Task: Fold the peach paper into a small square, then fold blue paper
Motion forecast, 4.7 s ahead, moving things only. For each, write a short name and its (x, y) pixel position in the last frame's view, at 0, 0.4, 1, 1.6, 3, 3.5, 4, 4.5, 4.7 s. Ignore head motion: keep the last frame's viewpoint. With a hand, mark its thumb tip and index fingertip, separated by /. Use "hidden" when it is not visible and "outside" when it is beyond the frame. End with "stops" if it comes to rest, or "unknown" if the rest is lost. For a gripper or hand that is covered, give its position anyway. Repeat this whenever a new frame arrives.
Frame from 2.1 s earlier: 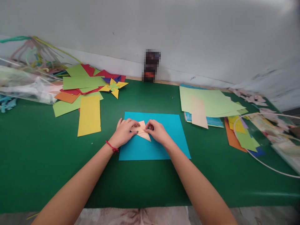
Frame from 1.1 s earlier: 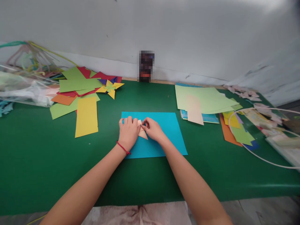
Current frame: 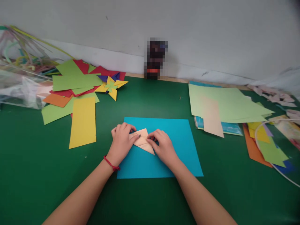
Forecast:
folded peach origami paper: (143, 140) (144, 143) (146, 145) (150, 132) (148, 136) (151, 142) (155, 137) (148, 132) (147, 132)
left hand: (138, 135)/(136, 132) (139, 135)/(138, 133) (143, 137)/(139, 138) (148, 139)/(147, 134) (142, 137)/(145, 136) (144, 146)/(152, 141) (142, 139)/(146, 132) (141, 133)/(141, 138) (142, 134)/(141, 140)
right hand: (148, 139)/(148, 140) (148, 139)/(147, 129) (145, 142)/(146, 130) (154, 135)/(157, 137) (150, 140)/(149, 136) (159, 136)/(153, 129) (158, 134)/(159, 121) (152, 140)/(150, 136) (153, 137)/(153, 139)

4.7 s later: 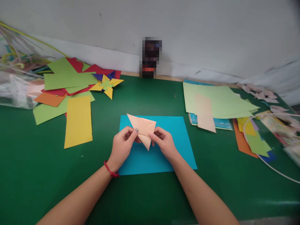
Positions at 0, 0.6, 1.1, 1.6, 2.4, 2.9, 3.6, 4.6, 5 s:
folded peach origami paper: (144, 129) (144, 128) (144, 132) (148, 131) (151, 132) (147, 132) (144, 142) (146, 136) (150, 127)
left hand: (138, 131)/(138, 137) (142, 134)/(141, 132) (137, 136)/(140, 133) (137, 138)/(146, 134) (143, 136)/(144, 129) (141, 135)/(142, 134) (139, 137)/(139, 134) (137, 137)/(142, 131) (138, 138)/(143, 129)
right hand: (150, 134)/(150, 136) (152, 132)/(150, 130) (159, 127)/(150, 126) (155, 129)/(150, 124) (156, 128)/(153, 128) (155, 129)/(154, 126) (148, 144)/(145, 129) (148, 141)/(147, 124) (155, 132)/(154, 122)

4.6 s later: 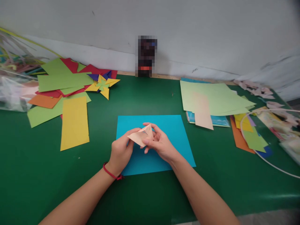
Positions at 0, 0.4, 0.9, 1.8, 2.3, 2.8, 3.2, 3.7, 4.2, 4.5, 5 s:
folded peach origami paper: (143, 136) (147, 127) (146, 133) (137, 132) (141, 133) (139, 134) (138, 136) (141, 136) (143, 134) stops
left hand: (135, 137)/(139, 131) (135, 138)/(139, 128) (142, 136)/(144, 136) (139, 133)/(142, 152) (134, 130)/(135, 127) (138, 132)/(140, 135) (136, 131)/(139, 133) (138, 131)/(140, 135) (143, 135)/(142, 132) (141, 134)/(142, 132) (146, 141)/(146, 140)
right hand: (144, 141)/(144, 124) (152, 131)/(151, 121) (150, 134)/(149, 123) (141, 145)/(142, 123) (148, 135)/(145, 121) (148, 133)/(149, 134) (148, 134)/(148, 135) (151, 131)/(151, 132) (149, 132)/(148, 127) (146, 134)/(147, 133) (145, 135)/(147, 139)

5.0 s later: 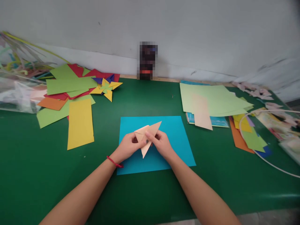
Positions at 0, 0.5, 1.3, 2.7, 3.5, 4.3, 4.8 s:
folded peach origami paper: (146, 136) (147, 138) (144, 138) (146, 128) stops
left hand: (147, 140)/(148, 140) (147, 142)/(148, 149) (148, 139)/(149, 143) (143, 132)/(144, 128) (146, 135)/(144, 136) (144, 134)/(147, 130) (145, 134)/(145, 135)
right hand: (147, 134)/(148, 138) (148, 133)/(150, 141) (148, 135)/(150, 140) (152, 138)/(144, 132) (151, 138)/(150, 137) (152, 132)/(153, 131) (150, 133)/(155, 118)

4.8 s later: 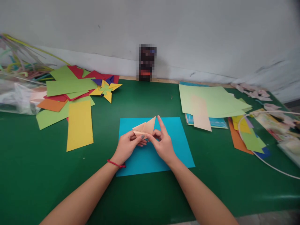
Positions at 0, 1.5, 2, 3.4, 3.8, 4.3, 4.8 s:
left hand: (144, 136)/(144, 136) (141, 135)/(141, 135) (141, 135)/(140, 136) (139, 133)/(137, 137) (141, 135)/(140, 139) stops
right hand: (149, 134)/(154, 119) (152, 131)/(151, 136) (150, 132)/(149, 137) (144, 140)/(144, 136) (144, 140)/(144, 138) (143, 141)/(142, 140) (141, 144)/(141, 142)

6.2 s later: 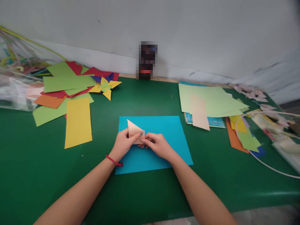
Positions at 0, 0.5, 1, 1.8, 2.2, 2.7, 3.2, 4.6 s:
folded peach origami paper: (135, 133) (136, 133) (137, 133) (136, 132) (138, 134) (143, 129) stops
left hand: (141, 133)/(139, 132) (142, 133)/(138, 137) (143, 134)/(138, 138) (142, 133)/(139, 134) (143, 134)/(141, 132) (147, 138)/(142, 137) (143, 133)/(142, 136) (144, 134)/(145, 134)
right hand: (143, 140)/(141, 143) (141, 144)/(139, 146) (141, 144)/(140, 148) (142, 138)/(141, 145) (145, 134)/(144, 138) (151, 129)/(150, 134) (151, 129)/(150, 134) (144, 136)/(146, 145)

